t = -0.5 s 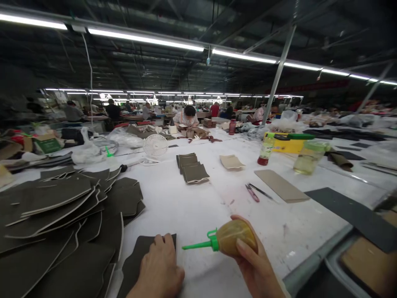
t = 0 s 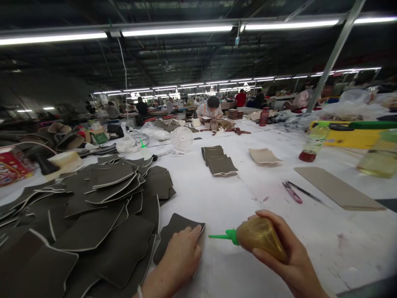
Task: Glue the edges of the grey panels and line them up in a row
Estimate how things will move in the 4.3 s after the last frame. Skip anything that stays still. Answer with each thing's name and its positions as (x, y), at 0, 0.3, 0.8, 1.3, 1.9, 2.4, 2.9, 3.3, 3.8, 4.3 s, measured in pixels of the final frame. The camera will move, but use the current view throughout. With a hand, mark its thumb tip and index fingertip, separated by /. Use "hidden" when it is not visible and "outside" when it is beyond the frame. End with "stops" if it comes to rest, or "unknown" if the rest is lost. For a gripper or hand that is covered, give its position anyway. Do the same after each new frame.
glue squeeze bottle with green nozzle: (258, 236) (242, 232) (239, 230) (241, 233) (238, 231) (237, 250) (238, 256) (237, 257) (239, 247) (240, 238)
right hand: (255, 243)/(261, 215) (233, 241)/(238, 215) (231, 238)/(235, 215) (234, 235)/(238, 214) (233, 239)/(236, 217) (232, 253)/(233, 226) (235, 261)/(235, 231) (236, 264)/(235, 231) (236, 253)/(236, 223) (236, 248)/(237, 221)

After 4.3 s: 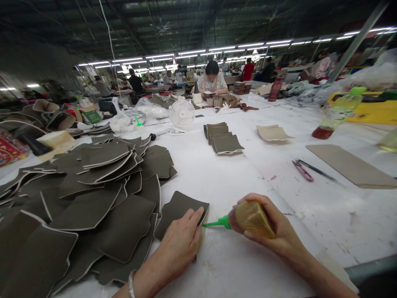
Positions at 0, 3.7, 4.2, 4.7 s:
glue squeeze bottle with green nozzle: (250, 219) hidden (293, 226) (295, 228)
dark grey panel: (181, 215) (230, 145) stops
dark grey panel: (158, 161) (199, 231) (194, 224) (189, 216)
left hand: (198, 225)/(204, 210) (177, 211)/(188, 205) (215, 247)/(208, 220) (203, 225)/(213, 210)

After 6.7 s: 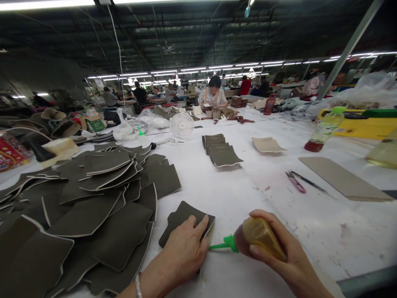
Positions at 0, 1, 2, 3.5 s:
glue squeeze bottle with green nozzle: (257, 238) (261, 251) (260, 232) (258, 256)
right hand: (252, 239)/(255, 216) (254, 261)/(255, 231) (255, 239)/(257, 215) (254, 261)/(254, 231)

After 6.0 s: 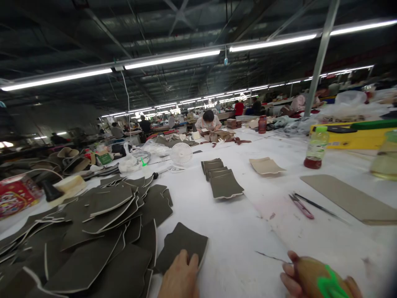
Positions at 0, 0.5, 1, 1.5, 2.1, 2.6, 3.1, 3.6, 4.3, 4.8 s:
glue squeeze bottle with green nozzle: hidden (295, 279) (270, 271) (246, 269) (245, 263) (246, 256) (245, 272) (245, 288) (248, 282) (249, 268)
dark grey panel: (182, 248) (186, 263) (180, 258) stops
left hand: (186, 281)/(194, 261) outside/(197, 276) (192, 282)/(204, 259) (196, 268)/(205, 254) (198, 268)/(210, 256) (199, 270)/(210, 255) (198, 268)/(206, 250) stops

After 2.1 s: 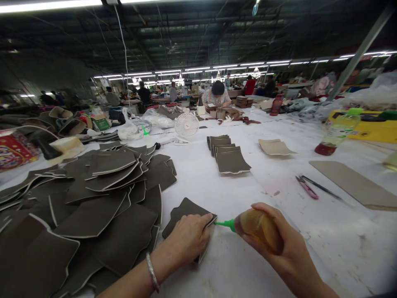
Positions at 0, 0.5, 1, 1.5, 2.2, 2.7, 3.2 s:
glue squeeze bottle with green nozzle: (257, 229) (259, 224) (256, 237) (255, 249) (258, 244) (260, 234) (258, 221)
left hand: (205, 229)/(215, 220) (206, 230)/(215, 219) (205, 229)/(212, 215) stops
right hand: (247, 229)/(254, 209) (250, 225)/(257, 206) (250, 237)/(255, 216) (251, 246)/(254, 222) (253, 246)/(256, 220) (253, 238)/(258, 215) (251, 227)/(257, 207)

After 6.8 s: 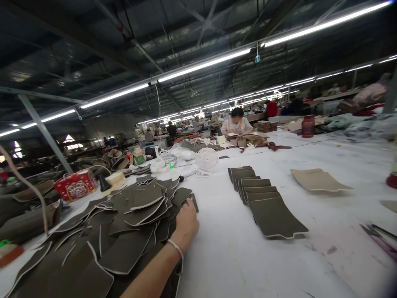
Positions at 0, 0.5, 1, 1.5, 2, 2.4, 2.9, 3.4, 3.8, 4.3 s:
dark grey panel: (182, 209) outside (214, 293) (208, 281) (206, 282) (206, 278) (206, 278) (206, 277) (206, 279) (206, 281)
left hand: (190, 219)/(191, 202) outside outside/(229, 276) outside/(229, 283) (221, 293)/(239, 278) (223, 294)/(239, 279) (225, 293)/(239, 279) (226, 293)/(239, 278) (226, 293)/(237, 275) (227, 292)/(236, 272)

